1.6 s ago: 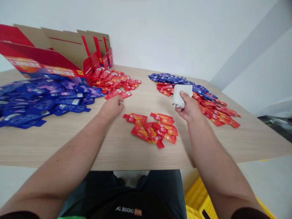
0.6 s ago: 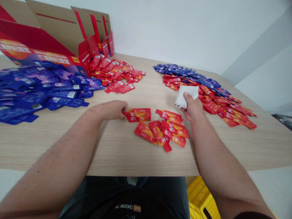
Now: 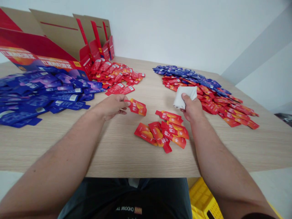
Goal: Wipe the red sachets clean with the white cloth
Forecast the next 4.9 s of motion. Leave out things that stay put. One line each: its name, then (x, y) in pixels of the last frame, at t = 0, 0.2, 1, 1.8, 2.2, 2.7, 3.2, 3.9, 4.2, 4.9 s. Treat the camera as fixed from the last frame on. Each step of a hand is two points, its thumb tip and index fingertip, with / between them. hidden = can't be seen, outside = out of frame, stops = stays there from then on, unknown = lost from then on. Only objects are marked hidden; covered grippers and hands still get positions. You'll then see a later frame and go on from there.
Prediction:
folded white cloth: (185, 97) (186, 93) (156, 108) (169, 99) (166, 100) (160, 112) (154, 117) (158, 114) (160, 107) (161, 104)
red sachet: (137, 107) (140, 102) (144, 107) (148, 104) (148, 103) (148, 101) (152, 106) (142, 97) (144, 100) (145, 105)
left hand: (132, 105)/(128, 105) (137, 99)/(132, 99) (142, 103)/(137, 105) (141, 102)/(136, 103) (142, 101)/(136, 103) (140, 98)/(136, 100) (134, 96)/(138, 101) (128, 94)/(129, 96) (135, 97)/(139, 100) (137, 99)/(140, 102)
right hand: (181, 93)/(183, 93) (181, 90)/(182, 88) (155, 107)/(157, 104) (163, 99)/(166, 97) (161, 100)/(163, 98) (161, 111)/(154, 108) (154, 118)/(154, 113) (155, 119)/(157, 114) (154, 108)/(159, 108) (156, 105)/(159, 102)

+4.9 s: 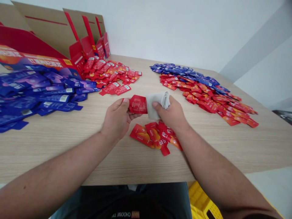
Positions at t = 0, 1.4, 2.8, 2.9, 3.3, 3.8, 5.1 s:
folded white cloth: (157, 104) (167, 97) (164, 97) (165, 97) (166, 97) (159, 102) (151, 110)
red sachet: (141, 135) (141, 135) (138, 133) (137, 133) (121, 140) (144, 127) (143, 123)
right hand: (153, 105)/(156, 102) (164, 96)/(166, 95) (162, 96)/(165, 93) (163, 95)/(165, 92) (164, 95)/(166, 92) (156, 100)/(156, 101) (146, 111)/(150, 109)

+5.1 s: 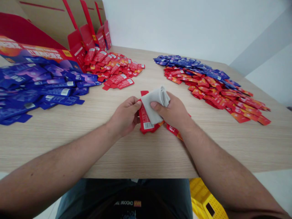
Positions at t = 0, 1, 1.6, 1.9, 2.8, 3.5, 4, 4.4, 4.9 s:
folded white cloth: (155, 105) (146, 115) (159, 115) (162, 105) (150, 117) (147, 113) (160, 101) (144, 123) (168, 95)
red sachet: (146, 118) (143, 123) (133, 131) (145, 119) (144, 101) (143, 98) (154, 128) (144, 104) (149, 116)
left hand: (142, 103)/(139, 106) (141, 104)/(138, 106) (152, 113)/(148, 123) (145, 106)/(151, 113) (143, 105)/(137, 106) (143, 107)/(137, 107) (151, 115)/(146, 115) (142, 106)/(137, 105) (145, 109)/(141, 109)
right hand: (150, 106)/(154, 104) (145, 118)/(150, 113) (162, 117)/(147, 105) (160, 105)/(154, 101) (145, 117)/(149, 112) (143, 115)/(146, 108) (154, 100)/(159, 98) (142, 126)/(146, 117) (163, 95)/(169, 93)

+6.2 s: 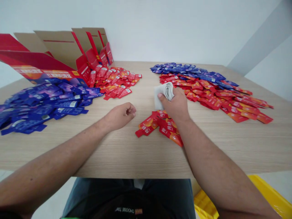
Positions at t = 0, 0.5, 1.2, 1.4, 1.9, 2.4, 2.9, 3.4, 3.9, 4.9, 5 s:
folded white cloth: (163, 96) (163, 96) (160, 99) (149, 120) (140, 125) (141, 121) (140, 123) (141, 122) (145, 111) (148, 109) (150, 108)
red sachet: (148, 126) (149, 124) (130, 118) (132, 121) (133, 115) (135, 110) (135, 110) (135, 111) (137, 121) (138, 128) (139, 130)
left hand: (135, 114)/(134, 114) (149, 136)/(143, 121) (121, 122)/(117, 122) (126, 123)/(124, 121) (136, 107)/(132, 106) (135, 108)/(133, 111) (135, 108)/(133, 111) (134, 109)/(132, 112) (137, 111)/(133, 114) (138, 117)/(136, 120) (139, 118)/(136, 121)
right hand: (160, 95)/(165, 96) (160, 95)/(164, 95) (155, 99)/(157, 98) (144, 121)/(142, 113) (136, 129)/(137, 123) (137, 123)/(139, 119) (136, 125)/(138, 121) (137, 125)/(138, 120) (141, 110)/(146, 110) (144, 108)/(147, 107) (145, 105)/(149, 105)

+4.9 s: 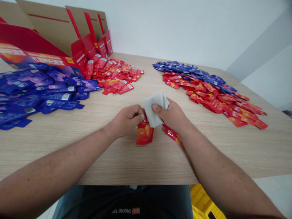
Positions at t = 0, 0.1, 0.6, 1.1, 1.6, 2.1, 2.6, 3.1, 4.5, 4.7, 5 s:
folded white cloth: (156, 109) (157, 108) (150, 114) (149, 115) (152, 115) (144, 122) (164, 104) (152, 124) (149, 115) (144, 126) (141, 134)
red sachet: (144, 130) (145, 131) (142, 120) (140, 106) (144, 124) (141, 106) (147, 113) (141, 120) (140, 126) (144, 107) (143, 111)
left hand: (145, 117)/(142, 121) (145, 118)/(142, 122) (141, 108)/(136, 110) (138, 106)/(134, 107) (143, 111)/(138, 111) (141, 110)/(137, 110) (138, 103)/(136, 105) (144, 106)/(139, 109) (143, 112)/(139, 113) (140, 110)/(135, 110) (139, 109)/(134, 110)
right hand: (152, 107)/(153, 107) (153, 104)/(155, 104) (145, 117)/(148, 113) (143, 118)/(148, 115) (149, 115)/(152, 110) (141, 124)/(145, 118) (163, 99)/(156, 100) (152, 118)/(142, 119) (145, 112)/(151, 111) (139, 124)/(146, 121) (138, 135)/(145, 128)

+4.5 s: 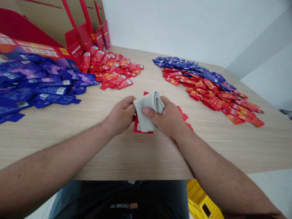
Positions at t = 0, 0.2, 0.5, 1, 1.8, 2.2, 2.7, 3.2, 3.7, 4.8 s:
folded white cloth: (148, 111) (143, 121) (139, 130) (168, 94) (162, 98) (172, 90) (181, 87) (177, 87) (174, 88) (151, 111)
red sachet: (138, 122) (143, 102) (142, 106) (139, 112) (101, 49) hidden hidden hidden hidden hidden
red sachet: (175, 110) (175, 110) (175, 110) (175, 110) (175, 110) (175, 110) (175, 110) (192, 113) (163, 105) hidden
left hand: (142, 107)/(137, 109) (139, 105)/(134, 106) (138, 104)/(133, 105) (135, 103)/(131, 106) (101, 52)/(101, 50) (111, 67)/(110, 63) (159, 109)/(156, 103) (161, 114)/(159, 106) (137, 93)/(132, 95) (142, 102)/(137, 105)
right hand: (144, 107)/(150, 106) (138, 120)/(145, 117) (136, 131)/(144, 123) (164, 93)/(170, 94) (160, 97)/(164, 98) (170, 90)/(174, 91) (180, 85)/(184, 86) (177, 86)/(181, 86) (174, 85)/(175, 87) (147, 108)/(150, 107)

